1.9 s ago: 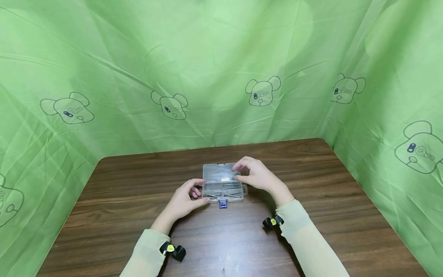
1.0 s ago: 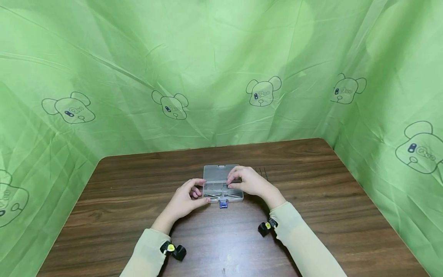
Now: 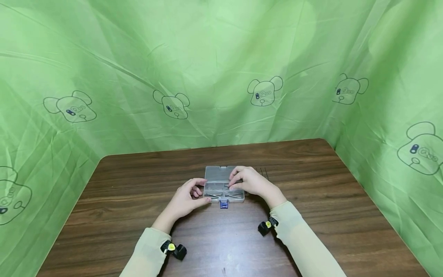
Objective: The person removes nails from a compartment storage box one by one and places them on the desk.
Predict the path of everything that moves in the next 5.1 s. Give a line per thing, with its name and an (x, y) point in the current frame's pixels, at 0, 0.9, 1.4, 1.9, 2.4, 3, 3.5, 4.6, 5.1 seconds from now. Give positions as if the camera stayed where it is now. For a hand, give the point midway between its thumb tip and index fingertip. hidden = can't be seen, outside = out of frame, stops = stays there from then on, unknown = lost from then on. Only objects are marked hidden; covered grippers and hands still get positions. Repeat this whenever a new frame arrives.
thin metal nail: hidden hidden hidden hidden hidden (245, 166) (268, 157) (273, 173) (272, 174)
right hand: (228, 190) (229, 190) (230, 190) (230, 190) (229, 188) (246, 169) (268, 156) (271, 170) (270, 172)

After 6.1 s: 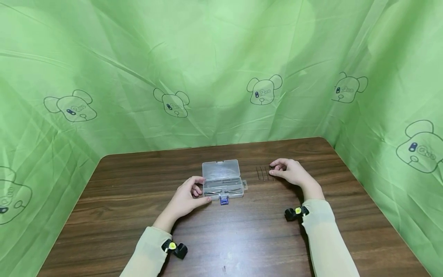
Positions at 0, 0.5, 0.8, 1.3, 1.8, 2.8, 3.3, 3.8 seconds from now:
right hand: (270, 170) (269, 166) (261, 162) (236, 172) (226, 183) stops

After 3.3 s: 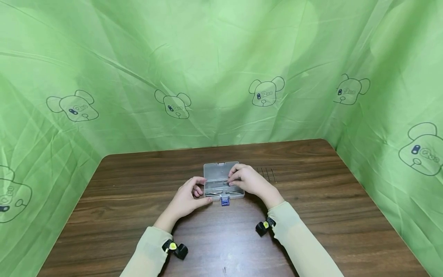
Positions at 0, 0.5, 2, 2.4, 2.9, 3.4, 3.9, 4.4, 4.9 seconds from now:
thin metal nail: hidden hidden hidden (231, 170) (248, 159) (278, 158) (280, 167) (282, 173) (281, 175)
right hand: (228, 185) (228, 187) (227, 184) (232, 172) (248, 161) (279, 158) (279, 164) (279, 169) (279, 171)

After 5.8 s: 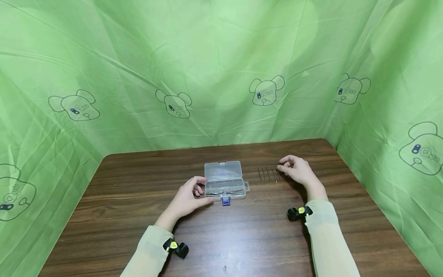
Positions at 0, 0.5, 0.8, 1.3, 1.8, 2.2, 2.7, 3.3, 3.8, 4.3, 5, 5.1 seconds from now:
right hand: (279, 165) (265, 155) (245, 163) (224, 177) (220, 183) (220, 187) (219, 188) (220, 188) stops

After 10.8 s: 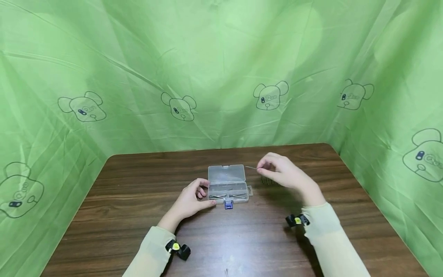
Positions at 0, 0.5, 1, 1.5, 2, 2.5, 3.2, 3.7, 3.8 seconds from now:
thin metal nail: (253, 168) (282, 167) (287, 177) (288, 179) hidden hidden (287, 178) stops
right hand: (258, 172) (284, 169) (288, 179) (288, 179) (279, 174) (238, 179) (224, 188) stops

